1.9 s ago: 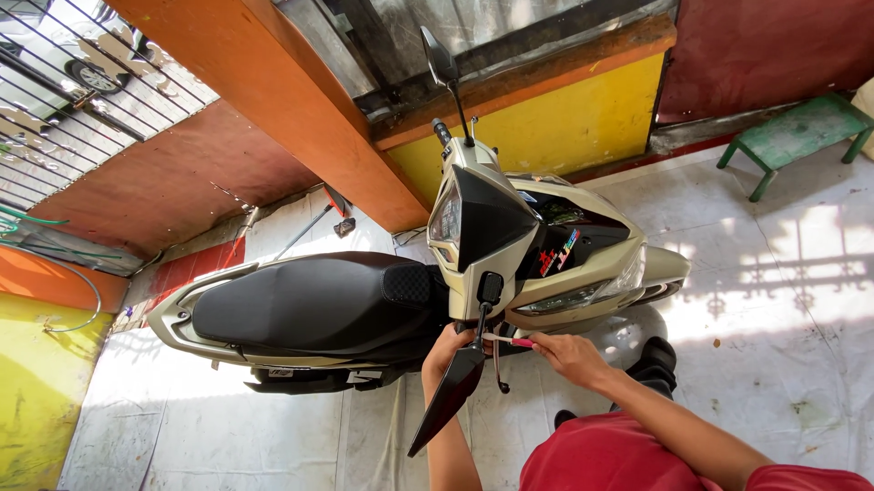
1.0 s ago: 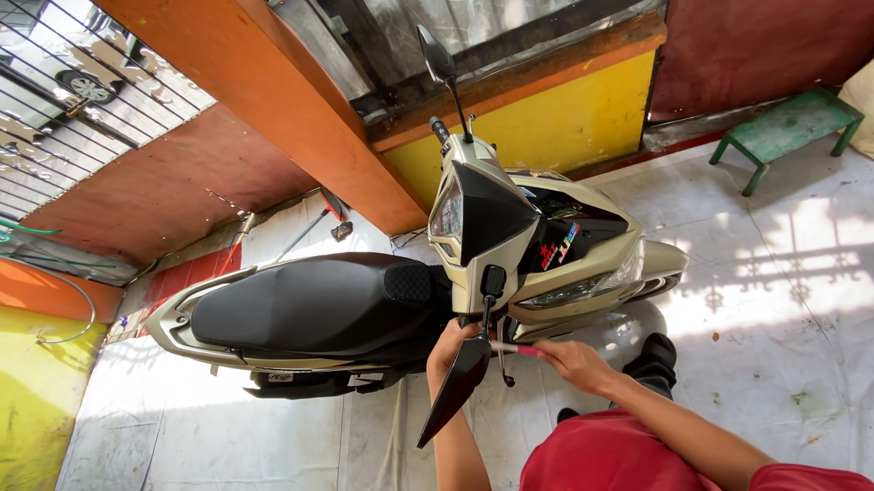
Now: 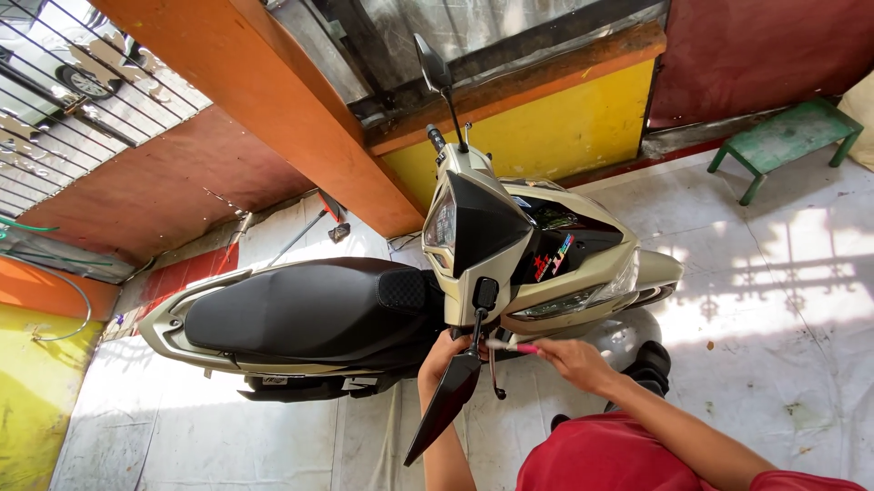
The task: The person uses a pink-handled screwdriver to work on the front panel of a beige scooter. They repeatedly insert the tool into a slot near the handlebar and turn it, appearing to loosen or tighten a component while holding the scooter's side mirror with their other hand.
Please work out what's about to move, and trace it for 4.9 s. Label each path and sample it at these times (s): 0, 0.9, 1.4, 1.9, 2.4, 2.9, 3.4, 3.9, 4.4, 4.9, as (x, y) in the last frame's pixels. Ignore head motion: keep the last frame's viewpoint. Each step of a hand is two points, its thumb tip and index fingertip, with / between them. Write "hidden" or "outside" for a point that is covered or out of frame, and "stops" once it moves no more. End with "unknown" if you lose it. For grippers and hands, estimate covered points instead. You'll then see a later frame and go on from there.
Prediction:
pink-handled brush-like tool: (526, 348) (526, 340) (524, 363) (526, 364) (522, 351) (520, 341) (520, 365) (519, 372) (519, 365) (519, 348)
right hand: (539, 352)/(534, 344) (537, 350)/(535, 346) (538, 368)/(534, 361) (538, 364)/(534, 359) (533, 357)/(534, 354) (532, 350)/(528, 343) (532, 366)/(529, 360) (533, 373)/(528, 366) (530, 369)/(526, 362) (532, 353)/(529, 345)

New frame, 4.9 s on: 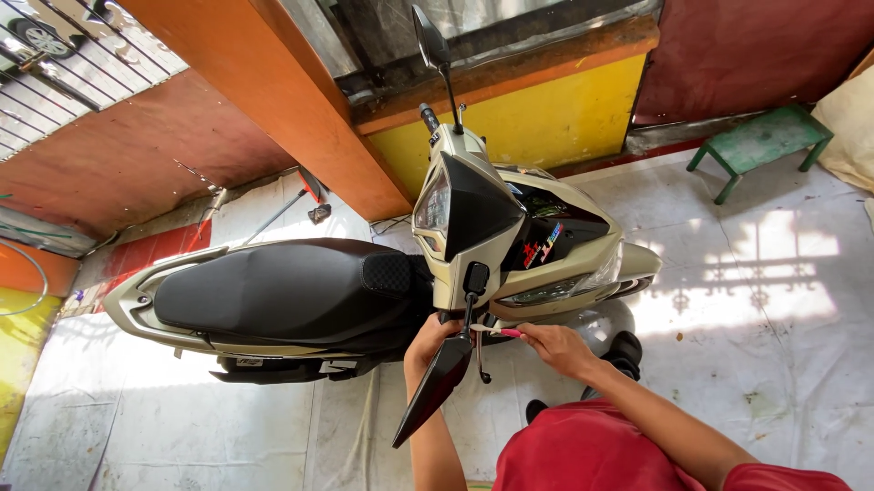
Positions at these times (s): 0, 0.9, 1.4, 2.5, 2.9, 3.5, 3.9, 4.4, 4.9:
pink-handled brush-like tool: (509, 333) (509, 341) (512, 362) (508, 342) (508, 336) (510, 357) (509, 356) (508, 333) (509, 352)
right hand: (522, 338)/(520, 330) (521, 348)/(519, 345) (522, 362)/(519, 355) (520, 349)/(516, 344) (520, 343)/(516, 337) (522, 357)/(518, 352) (521, 355)/(517, 349) (519, 341)/(515, 331) (520, 355)/(516, 349)

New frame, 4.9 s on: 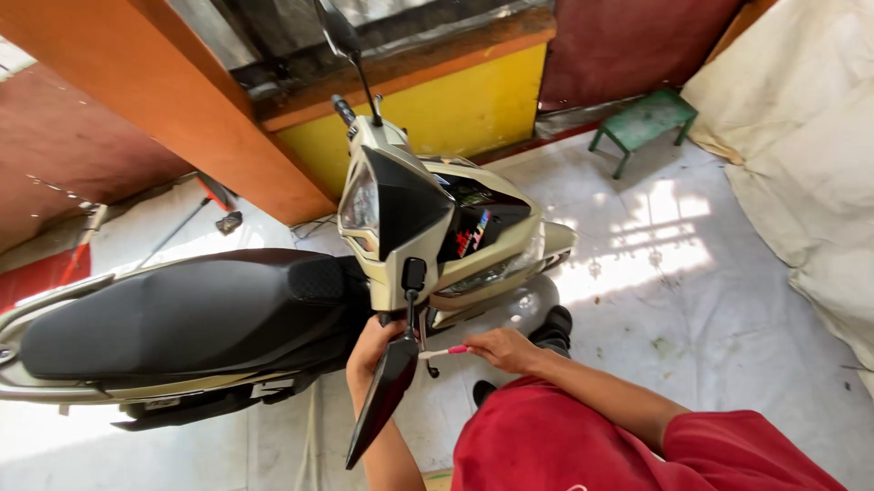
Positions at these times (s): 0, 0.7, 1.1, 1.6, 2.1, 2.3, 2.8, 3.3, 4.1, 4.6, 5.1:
pink-handled brush-like tool: (457, 349) (465, 352) (465, 347) (455, 335) (457, 348) (468, 331) (462, 330) (442, 348) (452, 342) (455, 338) (453, 358)
left hand: (405, 324)/(409, 323) (408, 323)/(415, 322) (407, 319)/(414, 316) (403, 342)/(408, 338) (401, 353)/(404, 340) (402, 358)/(404, 343) (397, 364)/(397, 348) (396, 375)/(393, 350) (401, 371)/(402, 348) (397, 368)/(402, 351) (394, 366)/(400, 355)
right hand: (469, 350)/(464, 344) (474, 350)/(470, 343) (476, 350)/(471, 344) (468, 342)/(463, 335) (471, 352)/(468, 346) (482, 335)/(481, 333) (476, 332)/(474, 331) (458, 345)/(459, 343) (471, 340)/(466, 335) (467, 340)/(465, 335) (467, 363)/(466, 360)

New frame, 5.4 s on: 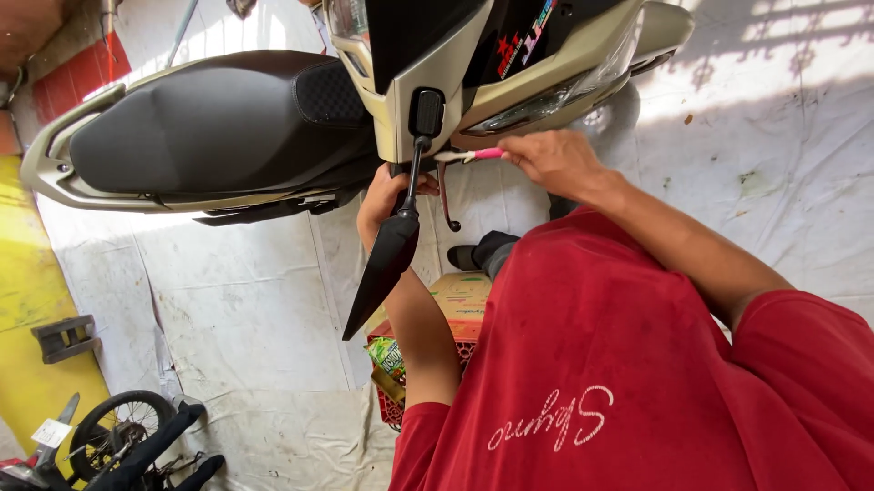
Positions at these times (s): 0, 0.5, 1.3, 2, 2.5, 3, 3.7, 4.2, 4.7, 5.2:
pink-handled brush-like tool: (488, 153) (481, 179) (484, 180) (490, 160) (487, 185) (492, 149) (486, 164) (495, 150) (486, 169) (489, 177)
right hand: (504, 155)/(503, 147) (495, 182)/(492, 173) (499, 180)/(495, 173) (504, 170)/(500, 164) (502, 183)/(496, 177) (506, 157)/(501, 149) (501, 165)/(496, 153) (508, 158)/(502, 147) (502, 175)/(498, 175) (504, 175)/(498, 165)

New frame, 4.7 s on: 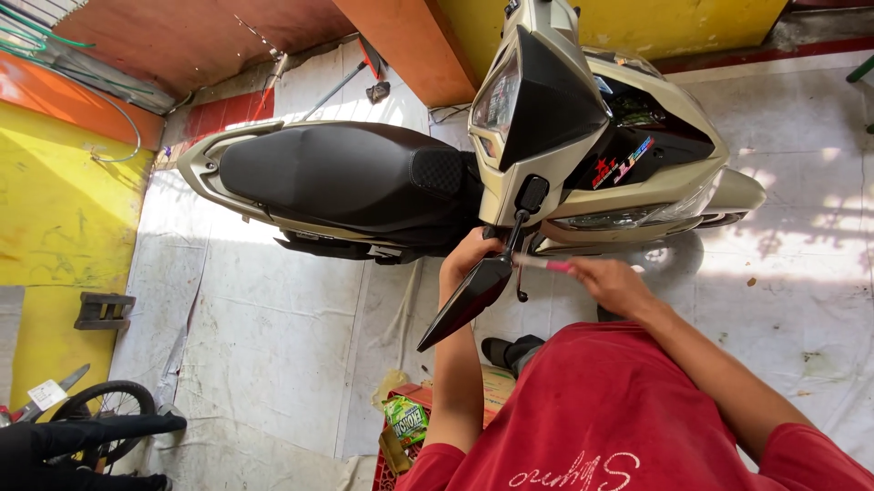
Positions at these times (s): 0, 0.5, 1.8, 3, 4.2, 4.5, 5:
pink-handled brush-like tool: (557, 266) (560, 271) (573, 248) (577, 243) (571, 252) (561, 270) (573, 258)
right hand: (571, 274)/(566, 274) (574, 273)/(570, 264) (588, 256)/(584, 249) (590, 253)/(588, 246) (580, 262)/(577, 253) (575, 276)/(575, 271) (585, 268)/(583, 258)

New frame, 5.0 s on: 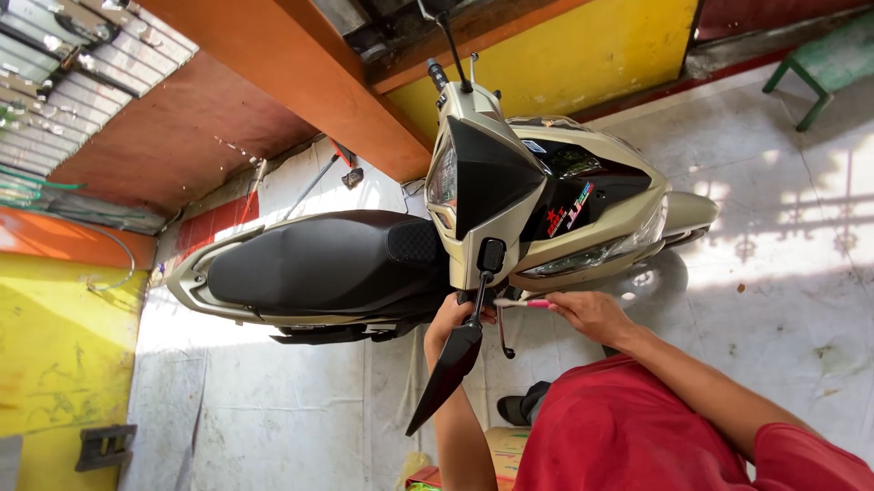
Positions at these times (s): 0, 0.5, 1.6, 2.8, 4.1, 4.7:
pink-handled brush-like tool: (538, 303) (538, 313) (527, 317) (530, 313) (530, 304) (536, 323)
left hand: (477, 312)/(483, 296) (482, 293)/(491, 294) (462, 321)/(458, 313) (474, 301)/(482, 297) (469, 296)/(479, 295) (470, 297)/(476, 288)
right hand: (550, 310)/(547, 301) (550, 315)/(546, 308) (538, 318)/(544, 314) (540, 315)/(549, 312) (543, 307)/(547, 304) (547, 325)/(553, 322)

